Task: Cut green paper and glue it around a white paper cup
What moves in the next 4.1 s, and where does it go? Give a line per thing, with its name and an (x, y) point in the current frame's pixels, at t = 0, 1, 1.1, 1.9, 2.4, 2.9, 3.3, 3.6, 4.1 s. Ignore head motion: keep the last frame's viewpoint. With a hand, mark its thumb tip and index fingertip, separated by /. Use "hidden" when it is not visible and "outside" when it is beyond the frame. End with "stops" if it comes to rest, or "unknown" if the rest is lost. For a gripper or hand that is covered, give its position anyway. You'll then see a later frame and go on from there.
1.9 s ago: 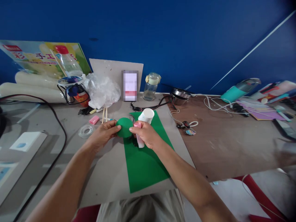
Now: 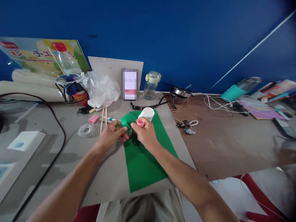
green paper circle: (128, 122) (129, 122) (129, 122) (128, 124) (129, 122) (123, 119) (111, 113) (109, 112) (102, 109)
pink and white glue stick: (140, 129) (139, 132) (138, 132) (137, 133) (138, 132) (138, 129) (138, 127) (133, 124) (130, 123)
left hand: (129, 127)/(125, 128) (129, 127)/(128, 125) (129, 127)/(128, 125) (130, 128)/(130, 126) (130, 128)/(130, 126) (125, 124)/(123, 124) (114, 118)/(111, 116) (111, 117)/(105, 120) (105, 115)/(100, 116)
right hand: (132, 123)/(137, 127) (131, 124)/(138, 126) (131, 124)/(137, 126) (128, 125)/(137, 126) (129, 125)/(138, 126) (143, 112)/(141, 119) (145, 110)/(140, 118) (141, 112)/(139, 117) (139, 115)/(139, 117)

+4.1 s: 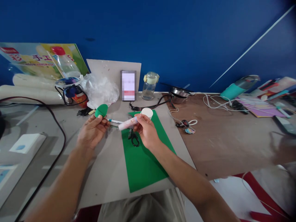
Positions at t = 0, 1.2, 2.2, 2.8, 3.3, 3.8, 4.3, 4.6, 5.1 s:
green paper circle: (101, 111) (117, 120) (120, 123) (124, 124) (128, 127) (125, 124) (125, 125) (130, 129) (130, 129)
pink and white glue stick: (129, 123) (119, 131) (115, 122) (119, 122) (120, 124) (118, 124) (119, 124) (122, 125) (120, 124)
left hand: (104, 116)/(99, 117) (118, 129)/(116, 122) (119, 134)/(118, 129) (123, 134)/(120, 131) (128, 136)/(125, 133) (124, 133)/(122, 131) (126, 135)/(123, 133) (131, 138)/(127, 135) (127, 135)/(124, 134)
right hand: (138, 115)/(137, 117) (124, 125)/(117, 136) (122, 129)/(120, 138) (120, 134)/(118, 138) (115, 136)/(120, 135) (116, 136)/(123, 137) (119, 138)/(121, 140) (118, 142)/(124, 141) (115, 138)/(120, 139)

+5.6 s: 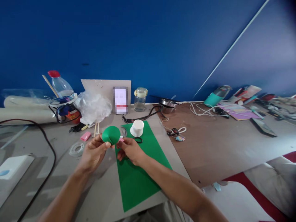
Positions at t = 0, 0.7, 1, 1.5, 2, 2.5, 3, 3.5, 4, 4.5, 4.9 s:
green paper circle: (111, 135) (107, 132) (110, 133) (111, 133) (115, 135) (121, 140) (121, 141) (121, 139) (120, 138) (119, 139) (118, 140)
pink and white glue stick: (119, 139) (117, 144) (118, 145) (119, 147) (122, 150) stops
left hand: (111, 143)/(109, 140) (109, 137)/(106, 136) (111, 138)/(109, 135) (111, 138)/(108, 135) (116, 139)/(114, 136) (120, 143)/(116, 134) (123, 144)/(117, 134) (120, 143)/(116, 133) (114, 136)/(115, 131) (108, 133)/(114, 131) (109, 134)/(114, 136)
right hand: (114, 141)/(114, 146) (115, 148)/(117, 144) (114, 149)/(115, 140) (111, 147)/(114, 142) (121, 133)/(123, 127) (120, 139)/(121, 129) (120, 139)/(121, 129) (121, 137)/(122, 128) (121, 136)/(122, 128) (121, 136)/(121, 129) (120, 137)/(121, 130)

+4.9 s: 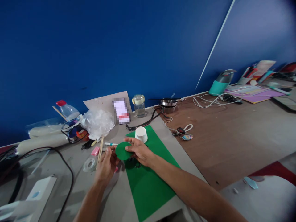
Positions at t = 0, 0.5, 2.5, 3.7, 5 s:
green paper circle: (123, 151) (108, 143) (114, 152) (114, 152) (118, 151)
pink and white glue stick: (115, 166) (115, 166) (110, 152) (112, 151) (114, 149)
left hand: (112, 147)/(118, 148) (104, 146)/(102, 150) (114, 158)/(113, 154) (113, 158)/(115, 152) (117, 156)/(119, 155)
right hand: (124, 148)/(124, 140) (125, 142)/(122, 142) (119, 156)/(120, 158) (122, 147)/(121, 159) (124, 147)/(121, 159)

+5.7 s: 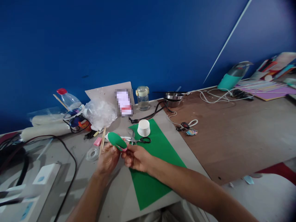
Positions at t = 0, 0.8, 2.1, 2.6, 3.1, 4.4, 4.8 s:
green paper circle: (117, 141) (117, 133) (116, 133) (111, 132) (121, 137) (113, 137) (114, 136)
pink and white glue stick: (116, 142) (133, 126) (128, 130) (126, 134) (126, 131) (125, 140) (124, 140)
left hand: (118, 147)/(120, 145) (115, 138)/(114, 139) (112, 138)/(113, 136) (111, 137)/(110, 136) (119, 139)/(120, 140) (112, 138)/(109, 138) (111, 138)/(110, 137)
right hand: (125, 142)/(123, 151) (133, 130)/(133, 131) (130, 134)/(127, 135) (129, 137)/(125, 132) (130, 133)/(125, 132) (127, 144)/(122, 138) (128, 145)/(122, 139)

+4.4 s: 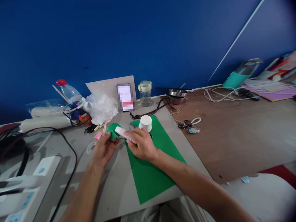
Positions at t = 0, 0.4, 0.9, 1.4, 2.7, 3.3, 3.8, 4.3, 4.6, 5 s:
green paper circle: (114, 131) (115, 131) (131, 145) (124, 161) stops
pink and white glue stick: (126, 135) (126, 136) (138, 119) (129, 126) (136, 164) (134, 162) (136, 165) stops
left hand: (112, 132)/(110, 133) (112, 132)/(111, 132) (130, 146)/(129, 142) (120, 164)/(123, 160) (123, 168)/(125, 157) stops
right hand: (128, 140)/(123, 133) (129, 140)/(123, 134) (142, 122)/(140, 118) (132, 127)/(130, 123) (138, 167)/(133, 164) (138, 166)/(132, 162) stops

